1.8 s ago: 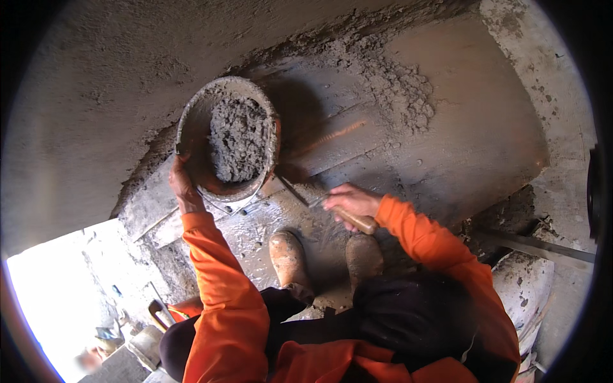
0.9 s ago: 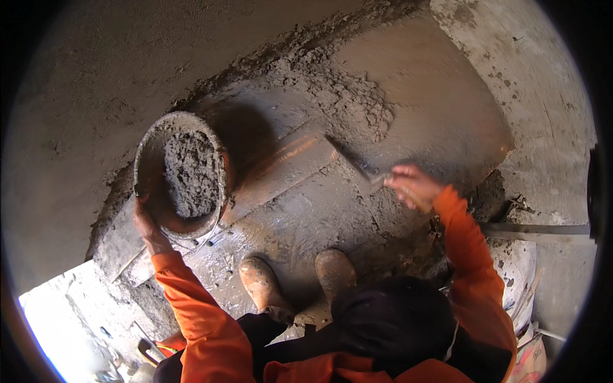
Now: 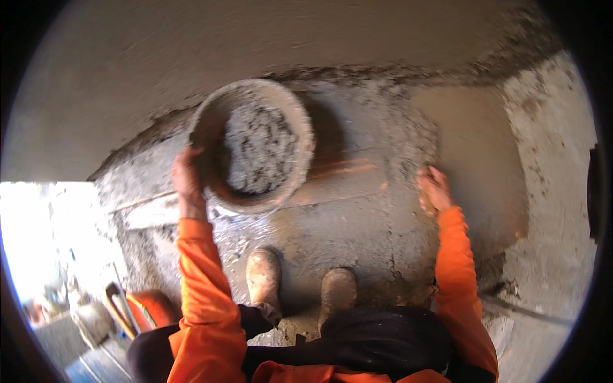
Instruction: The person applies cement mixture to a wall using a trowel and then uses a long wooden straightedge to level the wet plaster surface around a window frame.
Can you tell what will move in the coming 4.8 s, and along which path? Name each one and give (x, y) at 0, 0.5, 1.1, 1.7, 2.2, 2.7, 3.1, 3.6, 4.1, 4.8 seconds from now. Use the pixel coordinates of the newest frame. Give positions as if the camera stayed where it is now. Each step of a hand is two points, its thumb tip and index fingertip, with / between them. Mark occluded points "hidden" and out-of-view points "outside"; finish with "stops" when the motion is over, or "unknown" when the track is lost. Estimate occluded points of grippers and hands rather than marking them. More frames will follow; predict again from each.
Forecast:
mortar bucket with wire handle: (251, 146) (259, 148) (240, 155) (237, 157) (234, 156) (228, 159) (230, 169) (211, 193) (207, 190) (205, 188)
pointed trowel with wooden handle: (426, 168) (439, 160) (359, 132) (393, 132) (417, 136) (406, 175) (386, 142) (339, 97) (392, 72) (431, 75)
left hand: (189, 150)/(195, 148) (201, 152)/(201, 155) (190, 167)/(198, 161) (184, 169)/(195, 164) (184, 172)/(194, 166) (184, 174)/(192, 168) (190, 195)/(185, 193) (181, 217)/(180, 216) (180, 214)/(182, 210) (176, 213)/(176, 211)
right hand: (419, 177)/(420, 175) (443, 192)/(440, 174) (368, 139)/(364, 144) (403, 139)/(395, 143) (424, 146)/(413, 146) (419, 187)/(408, 186) (378, 150)/(367, 146) (328, 97)/(320, 101) (380, 75)/(373, 78) (424, 82)/(416, 84)

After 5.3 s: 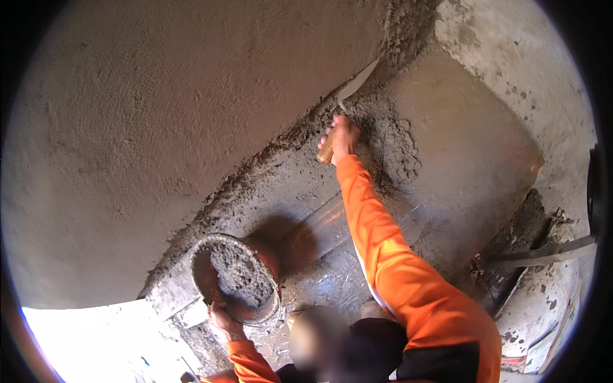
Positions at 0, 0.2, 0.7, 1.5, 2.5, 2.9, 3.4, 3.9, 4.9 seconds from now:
pointed trowel with wooden handle: (342, 103) (348, 96) (308, 131) (280, 194) (255, 180) (228, 196) (286, 148) (213, 202) (415, 129)
left hand: (219, 303)/(219, 302) (219, 301)/(220, 303) (220, 302)/(219, 303) (217, 301)/(218, 303) (221, 297)/(222, 303) (224, 297)/(224, 302) (223, 299)/(223, 302) (226, 301)/(227, 306) (214, 300)/(211, 292)
right hand: (336, 116)/(334, 123) (342, 108)/(339, 116) (297, 142)/(292, 148) (273, 188)/(265, 199) (274, 185)/(276, 171) (253, 198)/(255, 187) (316, 152)/(311, 138) (239, 211)/(242, 199) (421, 146)/(422, 134)

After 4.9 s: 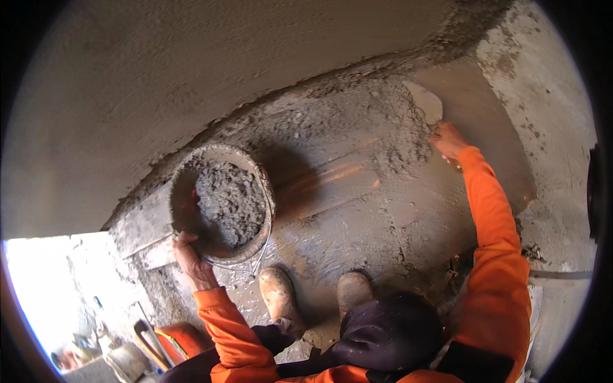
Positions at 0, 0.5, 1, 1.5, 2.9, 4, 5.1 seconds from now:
mortar bucket with wire handle: (222, 204) (206, 259) (210, 236) (262, 192) (265, 179) (247, 174) (251, 164)
pointed trowel with wooden handle: (434, 121) (204, 191) (321, 148) (398, 129) (456, 105) (418, 140) (478, 156)
left hand: (190, 236)/(188, 227) (194, 288)/(190, 283) (189, 269)/(181, 263) (217, 215)/(208, 204) (222, 189)/(218, 176) (202, 186)/(203, 183) (200, 204)/(221, 190)
right hand: (436, 137)/(438, 129) (213, 189)/(214, 197) (342, 149)/(333, 157) (399, 143)/(395, 149) (457, 124)/(455, 115) (444, 141)/(433, 136) (473, 174)/(472, 174)

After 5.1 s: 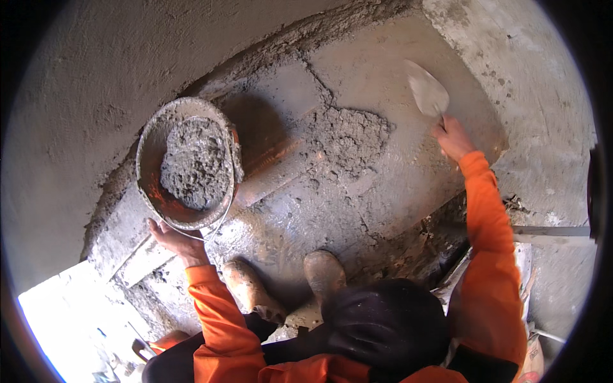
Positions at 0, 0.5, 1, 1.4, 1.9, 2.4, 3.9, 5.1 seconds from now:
pointed trowel with wooden handle: (438, 113) (370, 152) (233, 119) (317, 199) (353, 161) (374, 161) (437, 178) (247, 152)
left hand: (149, 220)/(165, 198) (145, 217)/(160, 197) (148, 204)/(157, 185) (151, 202)/(159, 183) (150, 202)/(161, 186) (148, 202)/(156, 186) (149, 207)/(158, 191) (153, 201)/(157, 185)
right hand: (433, 133)/(433, 132) (371, 169)/(370, 164) (281, 159)/(278, 138) (334, 204)/(335, 204) (365, 173)/(365, 177) (386, 174)/(383, 177) (416, 191)/(421, 178) (274, 206)/(265, 175)

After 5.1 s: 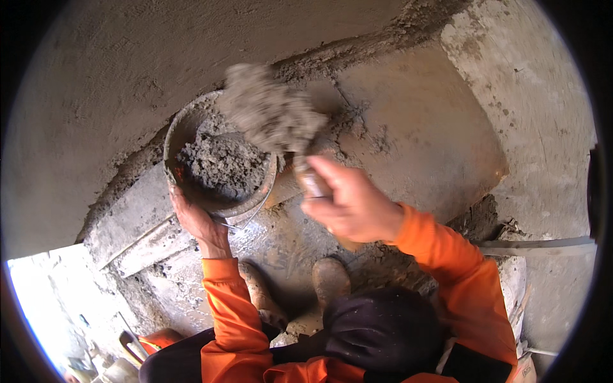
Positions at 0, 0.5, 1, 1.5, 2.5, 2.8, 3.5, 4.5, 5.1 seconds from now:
mortar bucket with wire handle: (219, 158) (216, 155) (210, 157) (213, 154) (222, 155) (242, 149) (273, 155) (241, 330) (241, 330)
pointed trowel with wooden handle: (292, 148) (342, 140) (358, 179) (409, 124) (377, 168) (353, 137) (209, 140) (210, 372) (200, 376)
long plastering float with wooden handle: (130, 342) (130, 342) (130, 342) (130, 342) (130, 342) (130, 342) (130, 342) (130, 342) (158, 363)
left hand: (175, 188)/(181, 173) (173, 188)/(186, 172) (172, 190)/(183, 172) (173, 188)/(184, 171) (177, 189)/(188, 177) (180, 188)/(185, 177) (226, 209)/(237, 212) outside outside
right hand: (312, 200)/(305, 172) (350, 151)/(339, 155) (374, 188)/(364, 194) (415, 146)/(413, 137) (390, 184)/(387, 182) (391, 174)/(375, 154) (273, 162)/(271, 159) (233, 358)/(226, 350) (144, 343)/(144, 347)

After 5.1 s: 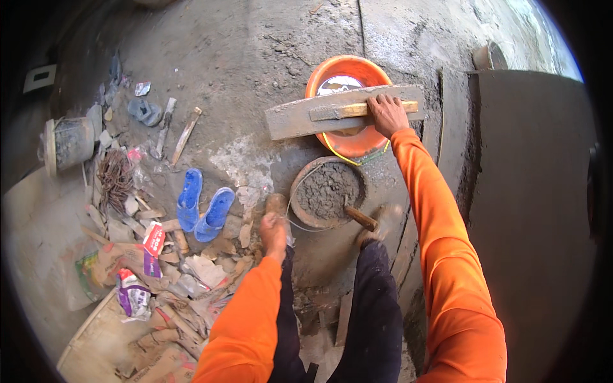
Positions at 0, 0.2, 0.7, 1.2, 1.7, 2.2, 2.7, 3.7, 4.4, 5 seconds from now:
long plastering float with wooden handle: (347, 111) (328, 78) (341, 83) stops
left hand: (278, 217)/(276, 212) (261, 227)/(256, 221) (319, 188)/(325, 186) (318, 179)/(327, 176) (324, 195)/(329, 193) (317, 199)/(324, 194) (316, 201)/(325, 198) (293, 216)/(292, 213) (296, 211)/(292, 207) (295, 216)/(294, 213)
right hand: (376, 111)/(368, 98) (364, 91)/(364, 80) (328, 117)/(325, 117) (336, 143)/(332, 152) (335, 100)/(336, 102) (340, 155)/(333, 155) (334, 166)/(331, 175) (354, 240)/(356, 236) (365, 228)/(363, 222) (349, 221)/(357, 219)

